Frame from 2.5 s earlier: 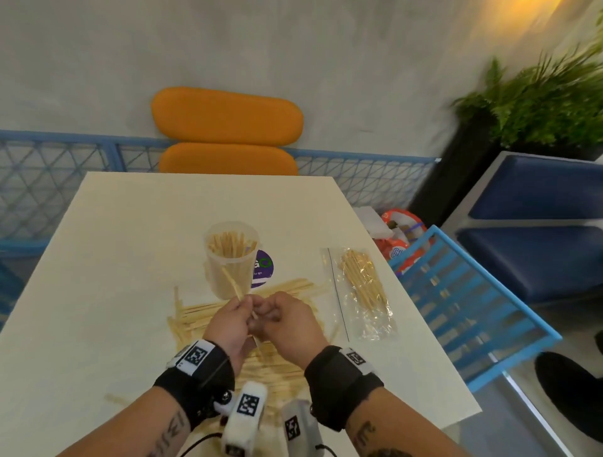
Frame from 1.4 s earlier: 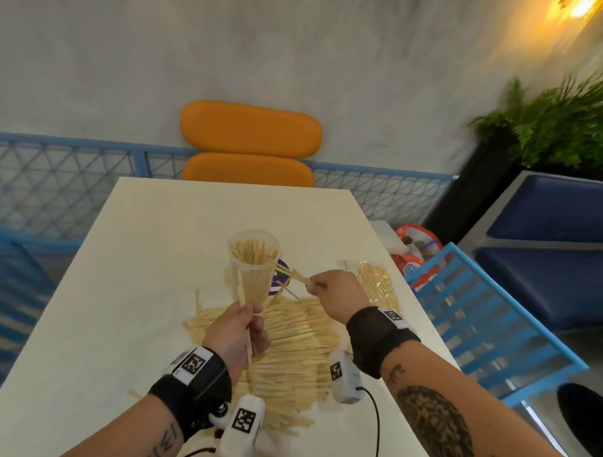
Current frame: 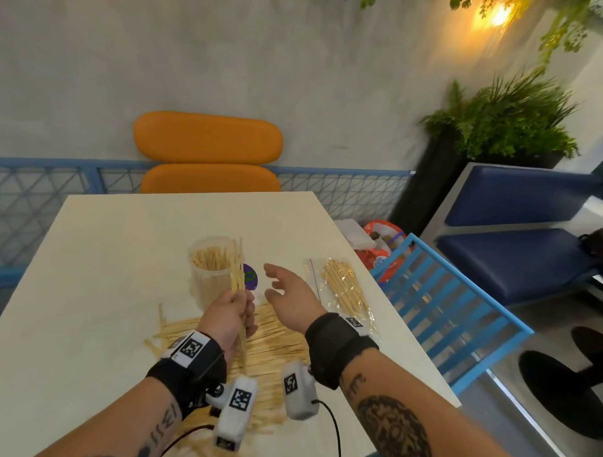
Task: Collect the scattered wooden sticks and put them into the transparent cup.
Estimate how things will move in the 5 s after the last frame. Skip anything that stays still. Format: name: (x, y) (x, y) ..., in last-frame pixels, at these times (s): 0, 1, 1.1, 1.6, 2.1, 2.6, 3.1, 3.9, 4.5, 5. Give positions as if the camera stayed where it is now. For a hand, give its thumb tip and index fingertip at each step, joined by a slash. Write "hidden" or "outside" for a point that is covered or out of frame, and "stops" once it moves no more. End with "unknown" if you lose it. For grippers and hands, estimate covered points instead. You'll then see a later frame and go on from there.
bunch of wooden sticks: (238, 290) (258, 298) (254, 302) (236, 281) (232, 276) (210, 231) (208, 242) hidden hidden hidden
left hand: (241, 293)/(253, 300) (265, 301)/(272, 307) (263, 299)/(269, 306) (240, 272)/(251, 275) (223, 257)/(206, 219) (208, 210)/(212, 192) (203, 222)/(211, 210) (192, 259)/(204, 253) (176, 339)/(184, 328) (171, 326)/(183, 321)
right hand: (270, 289)/(263, 267) (269, 263)/(258, 260) (263, 265)/(252, 261) (249, 302)/(235, 316) (246, 302)/(239, 315) (228, 246)/(215, 258) (230, 262)/(233, 240) (269, 301)/(263, 290) (226, 316)/(229, 320) (256, 308)/(245, 309)

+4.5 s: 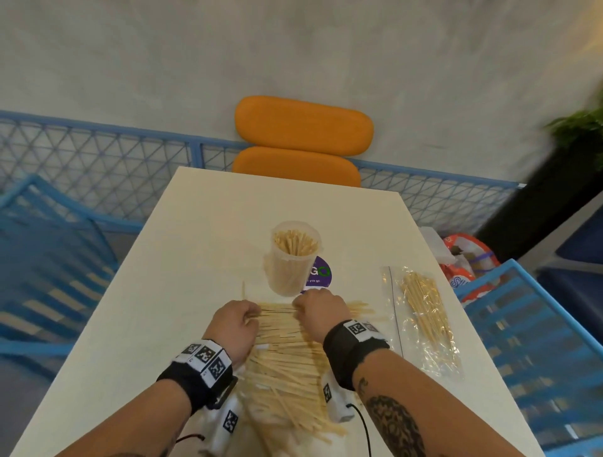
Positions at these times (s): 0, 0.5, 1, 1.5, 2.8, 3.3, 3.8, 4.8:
bunch of wooden sticks: hidden (286, 302) (308, 297) (287, 309) (250, 310) (296, 308) (311, 279) (336, 305)
left hand: (252, 318)/(259, 310) (251, 306)/(262, 304) (303, 278)/(319, 288) (291, 288)/(308, 293) (256, 295)/(266, 301) (301, 288)/(315, 293) (309, 269)/(322, 276) (347, 310)/(356, 306)
right hand: (299, 308)/(300, 312) (330, 308)/(318, 305) (323, 315)/(319, 312) (331, 294)/(328, 290) (334, 297)/(329, 303) (349, 320)/(347, 327) (316, 331)/(311, 338) (345, 271)/(332, 254)

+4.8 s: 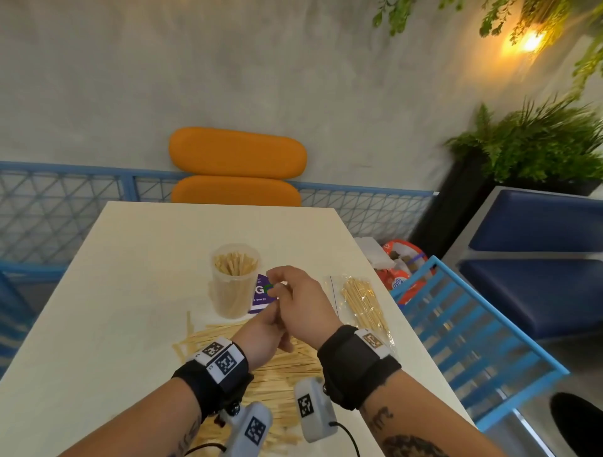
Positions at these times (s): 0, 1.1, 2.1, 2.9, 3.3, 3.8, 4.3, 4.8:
bunch of wooden sticks: (277, 316) (246, 267) hidden hidden hidden hidden hidden hidden
bunch of wooden sticks: hidden hidden hidden hidden (238, 320) (247, 313) (185, 317) (179, 326)
left hand: (288, 319)/(296, 314) (240, 249)/(251, 231) (241, 268)/(252, 275) (204, 319)/(212, 319) (200, 310)/(210, 308) (249, 302)/(260, 310) (189, 310)/(201, 310) (183, 316)/(196, 320)
right hand: (280, 282)/(268, 269) (252, 282)/(242, 288) (271, 283)/(271, 248) (253, 324)/(254, 325) (270, 318)/(266, 321) (262, 334)/(256, 341) (261, 335)/(257, 329) (255, 339)/(255, 337)

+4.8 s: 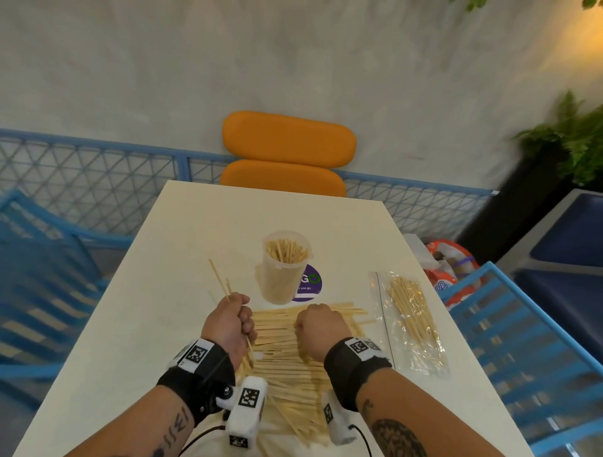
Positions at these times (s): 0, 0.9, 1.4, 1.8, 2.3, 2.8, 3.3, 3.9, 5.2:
bunch of wooden sticks: (232, 306) (276, 314) (307, 311) (312, 307) (309, 307) (292, 283) (294, 283) (293, 257) hidden
left hand: (235, 297)/(248, 302) (280, 301)/(296, 304) (308, 300)/(324, 307) (314, 316)/(321, 328) (318, 307)/(320, 318) (292, 265)/(304, 277) (286, 261)/(287, 248) (287, 247)/(299, 230) (270, 239)/(282, 232)
right hand: (300, 327)/(300, 325) (306, 297)/(304, 290) (313, 317)/(309, 311) (328, 261)/(338, 245) (319, 277)/(308, 258) (306, 311)/(302, 321) (304, 310)/(305, 324) (301, 269)/(293, 283) (322, 281)/(317, 275)

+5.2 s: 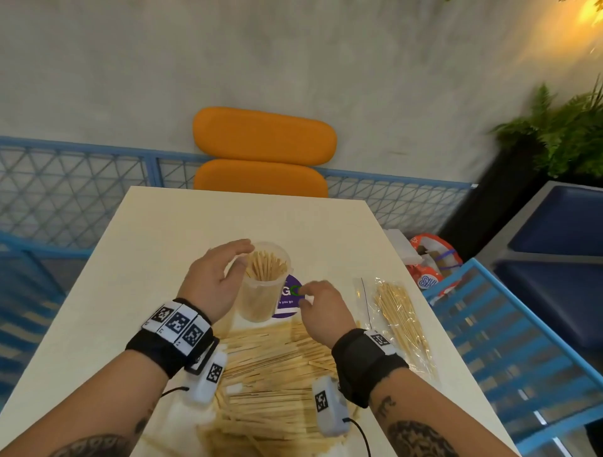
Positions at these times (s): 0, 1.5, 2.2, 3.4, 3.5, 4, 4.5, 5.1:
bunch of wooden sticks: hidden (258, 310) (258, 301) (233, 299) (261, 307) (284, 317) (297, 335) (271, 291)
left hand: (241, 258)/(255, 249) (235, 336)/(245, 325) (266, 308)/(274, 311) (238, 312)/(250, 319) (263, 315)/(276, 325) (287, 318)/(301, 326) (308, 330)/(316, 338) (268, 274)/(282, 283)
right hand: (303, 298)/(298, 290) (261, 311)/(262, 333) (253, 288)/(255, 304) (295, 318)/(298, 331) (292, 320)/(290, 322) (290, 347)/(292, 350) (309, 281)/(293, 276) (283, 334)/(276, 340)

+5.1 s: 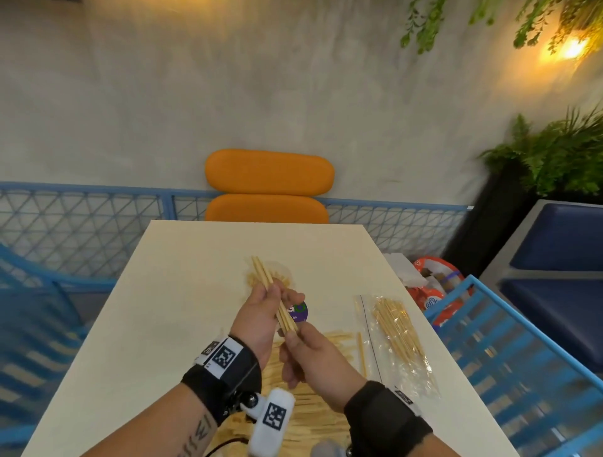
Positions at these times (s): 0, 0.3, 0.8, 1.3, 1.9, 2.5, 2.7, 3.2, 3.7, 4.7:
bunch of wooden sticks: (275, 297) (286, 307) (276, 320) (265, 300) (253, 258) hidden hidden hidden hidden hidden
bunch of wooden sticks: hidden hidden hidden hidden hidden hidden hidden (223, 354) (217, 355) (248, 338)
left hand: (272, 282)/(284, 290) (288, 295)/(299, 302) (270, 295)/(277, 285) (270, 291)/(253, 258) (247, 237)/(246, 227) (269, 284)/(277, 293) (271, 285)/(282, 285) (196, 333)/(205, 333) (189, 364)/(198, 364) (254, 319)/(261, 336)
right hand: (286, 333)/(280, 340) (288, 334)/(288, 348) (286, 337)/(276, 353) (280, 320)/(274, 335) (304, 282)/(301, 269) (285, 307)/(283, 272) (285, 313)/(283, 274) (258, 359)/(259, 354) (216, 362)/(228, 352) (255, 302)/(255, 312)

